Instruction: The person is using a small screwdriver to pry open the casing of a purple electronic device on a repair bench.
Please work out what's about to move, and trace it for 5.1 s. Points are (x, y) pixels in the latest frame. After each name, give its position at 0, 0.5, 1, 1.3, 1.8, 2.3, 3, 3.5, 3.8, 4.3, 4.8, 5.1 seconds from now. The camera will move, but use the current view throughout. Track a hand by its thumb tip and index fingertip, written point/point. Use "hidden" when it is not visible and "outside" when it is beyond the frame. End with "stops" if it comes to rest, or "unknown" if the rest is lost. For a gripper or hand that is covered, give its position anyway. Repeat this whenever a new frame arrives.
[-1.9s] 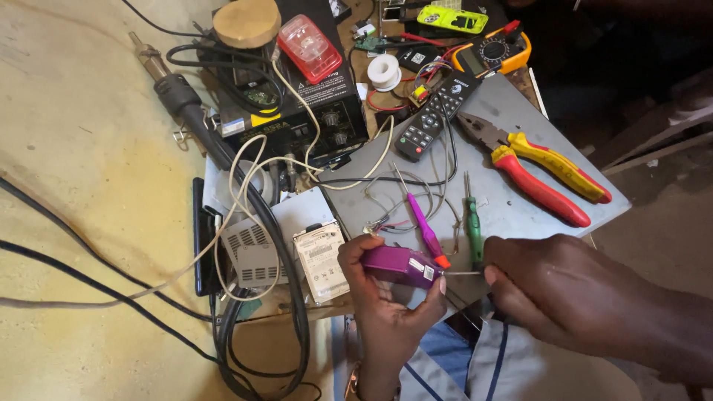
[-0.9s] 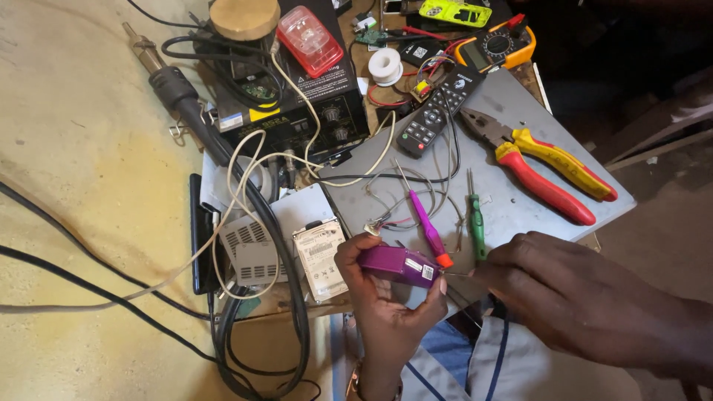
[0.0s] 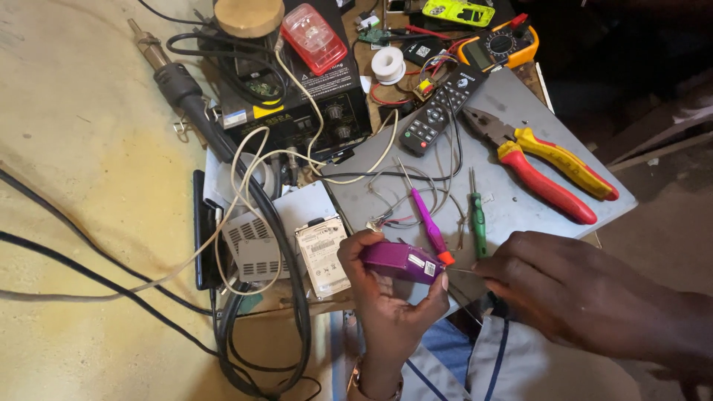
small black-handled screwdriver: (472, 272) (472, 273) (484, 273) (475, 275) (472, 272) (479, 275) (477, 282) (474, 278) (478, 275) (469, 276) (454, 274) (456, 276)
right hand: (499, 291)/(478, 269) (494, 297)/(476, 273) (495, 292)/(510, 281) (514, 285)/(489, 277) (517, 289)/(486, 275) (508, 290)/(487, 270) (492, 302)/(483, 272) (497, 305)/(485, 281) (498, 298)/(491, 286) (503, 293)/(493, 285) (489, 281)/(463, 268) (479, 289)/(457, 285)

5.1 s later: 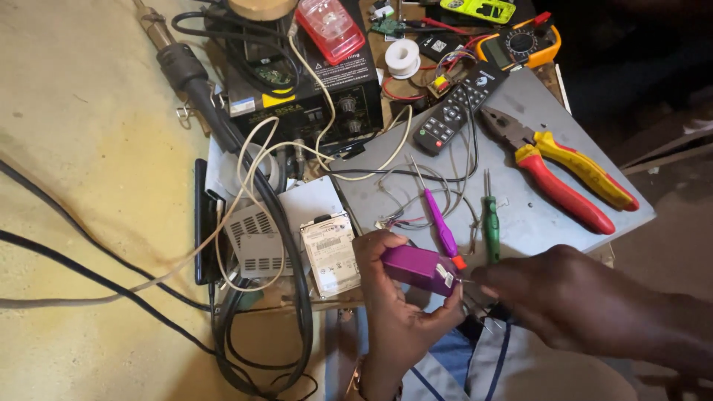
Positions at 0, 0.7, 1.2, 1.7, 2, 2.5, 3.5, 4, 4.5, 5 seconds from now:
small black-handled screwdriver: (470, 282) (470, 283) (469, 284) (545, 284) (525, 293) (493, 307) (493, 313) stops
left hand: (458, 293)/(402, 241) (463, 294)/(408, 241) (462, 291)/(410, 238) (459, 296)/(397, 241) (448, 283)/(411, 244) (433, 280)/(400, 246) (444, 284)/(399, 247) stops
right hand: (494, 297)/(470, 291) (496, 290)/(476, 273) (499, 296)/(479, 303) (524, 293)/(499, 285) (520, 320)/(492, 288) (514, 327)/(498, 305) (514, 334)/(501, 309) stops

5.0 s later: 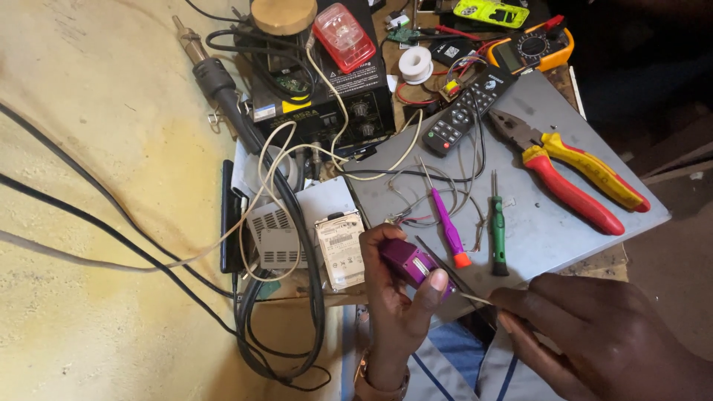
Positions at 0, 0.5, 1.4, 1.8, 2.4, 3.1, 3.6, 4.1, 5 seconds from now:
purple electronic device: (413, 265) (413, 265) (413, 265) (413, 268) (414, 270) (413, 269) (417, 266) (420, 264) (430, 259)
small black-handled screwdriver: (489, 303) (488, 304) (486, 307) (488, 312) (485, 314) (489, 319) (493, 308) (497, 299) (519, 296)
left hand: (439, 274)/(402, 239) (440, 274)/(403, 237) (440, 275)/(403, 240) (434, 277)/(404, 240) (424, 281)/(402, 240) (423, 276)/(402, 241) (438, 280)/(402, 239) (450, 272)/(410, 238) (465, 266)/(425, 231)
right hand: (506, 319)/(496, 294) (502, 320)/(493, 300) (502, 319)/(488, 296) (498, 318)/(480, 296) (497, 318)/(482, 295) (495, 329)/(483, 310) (499, 333)/(471, 302) (518, 325)/(509, 304) (531, 319)/(490, 289)

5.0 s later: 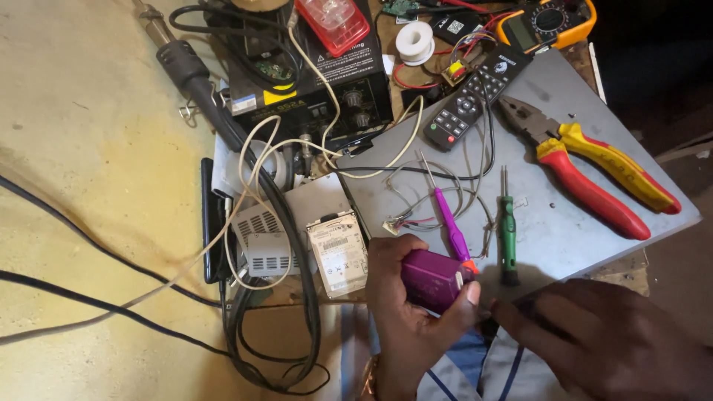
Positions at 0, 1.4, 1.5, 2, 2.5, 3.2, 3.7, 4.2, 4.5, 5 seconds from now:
purple electronic device: (432, 280) (408, 267) (407, 267) (405, 272) (404, 273) (464, 268) (452, 270) stops
small black-handled screwdriver: (528, 309) (521, 228) (517, 226) (516, 215) stops
left hand: (472, 288)/(426, 247) (391, 275)/(404, 232) (395, 272)/(404, 231) (379, 282)/(405, 235) (383, 278)/(402, 236) (439, 286)/(442, 238) (421, 281)/(433, 245) (424, 280)/(435, 245) (422, 281)/(430, 246) (421, 283)/(429, 249)
right hand: (543, 340)/(498, 306) (511, 253)/(500, 207) (509, 251)/(499, 205) (523, 253)/(527, 210) (534, 253)/(533, 216) (475, 297)/(465, 250) (468, 296)/(461, 250) (467, 293)/(459, 253) stops

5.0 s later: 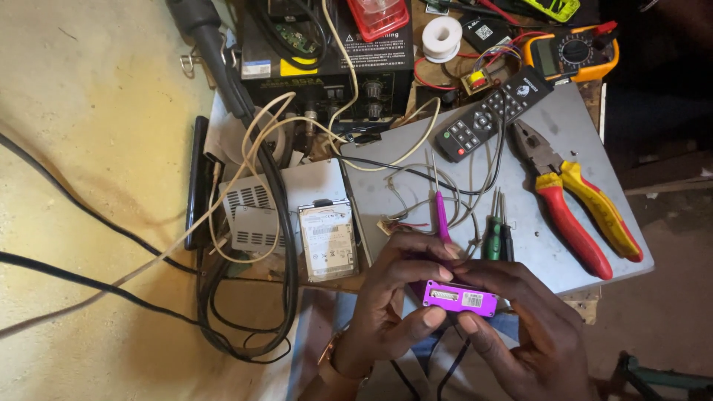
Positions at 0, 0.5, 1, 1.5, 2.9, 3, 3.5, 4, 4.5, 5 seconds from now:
purple electronic device: (459, 297) (456, 298) (456, 299) (459, 300) (445, 274) (440, 267) stops
left hand: (437, 309)/(447, 275) (433, 308)/(446, 275) (435, 309)/(445, 278) (439, 312)/(445, 278) (420, 292)/(420, 262) (420, 285)/(415, 257) stops
right hand: (463, 314)/(460, 274) (460, 316)/(457, 273) (461, 317)/(458, 274) (461, 319)/(458, 277) (522, 284)/(522, 264) (509, 276)/(506, 261) stops

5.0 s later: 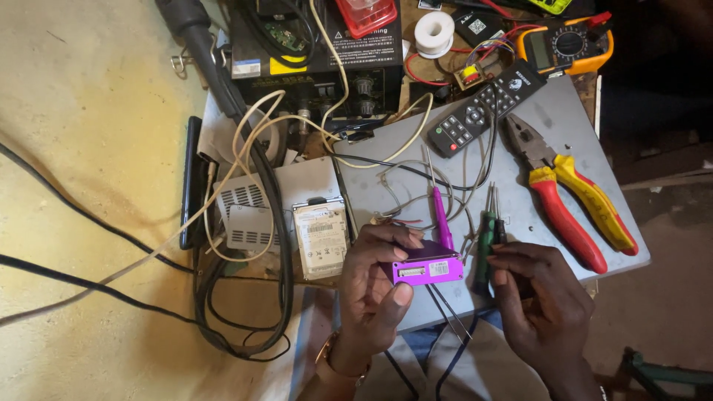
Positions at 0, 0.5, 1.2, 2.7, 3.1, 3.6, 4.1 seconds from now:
purple electronic device: (426, 266) (427, 266) (427, 267) (366, 283) (337, 361) (347, 355) (406, 317)
wire harness with white connector: (388, 216) (388, 216) (388, 216) (388, 216) (388, 216) (395, 230) (428, 234)
left hand: (406, 283)/(402, 258) (408, 281)/(403, 256) (406, 283)/(402, 258) (367, 297)/(341, 240) (331, 399)/(305, 318) (388, 372)/(351, 306) (436, 341)/(416, 277)
right hand: (500, 267)/(495, 260) (503, 267)/(495, 260) (503, 267)/(495, 260) (539, 266)/(534, 245) (422, 289)/(415, 263) (393, 257)/(396, 249) (439, 259)/(440, 237)

